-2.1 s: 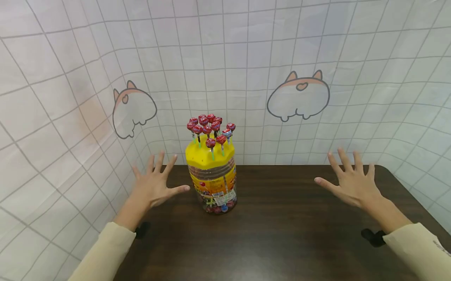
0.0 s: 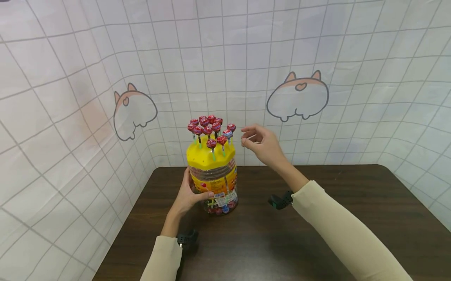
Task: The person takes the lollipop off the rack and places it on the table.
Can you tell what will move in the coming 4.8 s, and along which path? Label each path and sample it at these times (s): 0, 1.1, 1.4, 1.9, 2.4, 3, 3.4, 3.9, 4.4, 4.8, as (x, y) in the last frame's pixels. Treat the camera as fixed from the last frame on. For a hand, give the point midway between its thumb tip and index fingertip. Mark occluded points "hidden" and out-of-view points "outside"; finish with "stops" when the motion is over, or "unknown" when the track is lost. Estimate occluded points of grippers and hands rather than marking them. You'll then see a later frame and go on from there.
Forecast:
dark red lollipop with yellow stick: (231, 129) (230, 128) (231, 129) (234, 121) (248, 126) (262, 147) (269, 160) (272, 172) (265, 178) (261, 179)
right hand: (240, 136) (230, 130) (230, 130) (233, 122) (245, 127) (259, 145) (265, 158) (268, 171) (262, 177) (258, 177)

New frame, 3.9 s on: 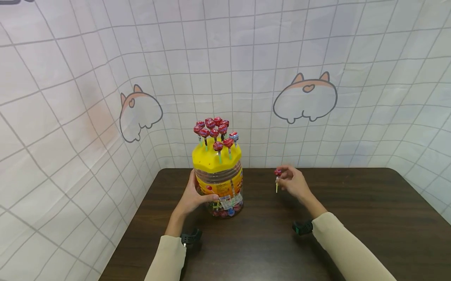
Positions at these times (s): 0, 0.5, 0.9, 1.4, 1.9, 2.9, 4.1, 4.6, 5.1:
dark red lollipop with yellow stick: (278, 175) (270, 181) (267, 181) (266, 181) (264, 181) stops
right hand: (274, 173) (268, 180) (264, 179) (263, 179) (262, 180) (262, 180) (242, 142) (232, 139) (234, 138)

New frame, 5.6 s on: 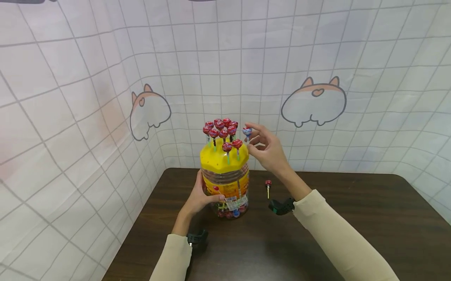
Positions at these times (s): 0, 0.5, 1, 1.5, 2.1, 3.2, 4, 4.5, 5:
blue lollipop with yellow stick: (247, 134) (256, 143) (263, 157) (268, 166) (275, 175) (276, 183) stops
right hand: (245, 135) (253, 144) (259, 157) (265, 166) (272, 175) (273, 182) stops

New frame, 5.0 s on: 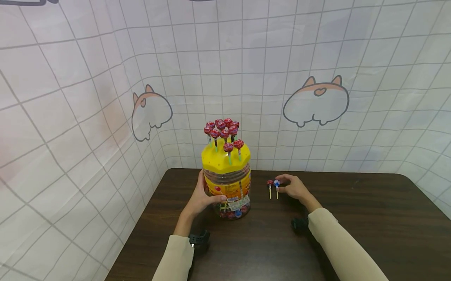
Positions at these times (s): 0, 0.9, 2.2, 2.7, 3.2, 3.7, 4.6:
bright red lollipop with green stick: (239, 146) (239, 146) (238, 147) (246, 142) (267, 157) (282, 165) (287, 170)
right hand: (274, 182) (263, 155) (236, 147) (243, 142) (264, 156) (277, 164) (282, 169)

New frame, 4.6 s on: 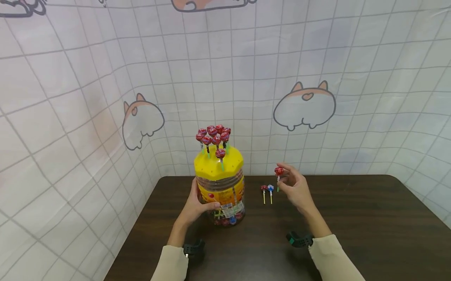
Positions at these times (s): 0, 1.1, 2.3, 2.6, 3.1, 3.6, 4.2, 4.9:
bright red lollipop with green stick: (279, 173) (281, 186) (278, 188) stops
right hand: (275, 172) (277, 184) (274, 187) (274, 188) (274, 189) (276, 187) (257, 160) (221, 155)

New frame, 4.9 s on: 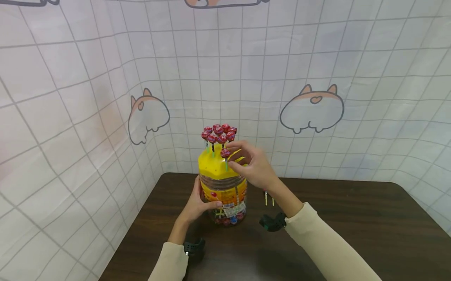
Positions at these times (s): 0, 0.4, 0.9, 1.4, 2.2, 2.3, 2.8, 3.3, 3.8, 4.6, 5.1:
dark pink lollipop with green stick: (225, 155) (226, 155) (240, 144) (258, 158) (278, 178) (280, 179) (287, 186) (290, 191) stops
right hand: (226, 155) (225, 154) (238, 145) (255, 159) (274, 177) (276, 178) (283, 185) (285, 189) stops

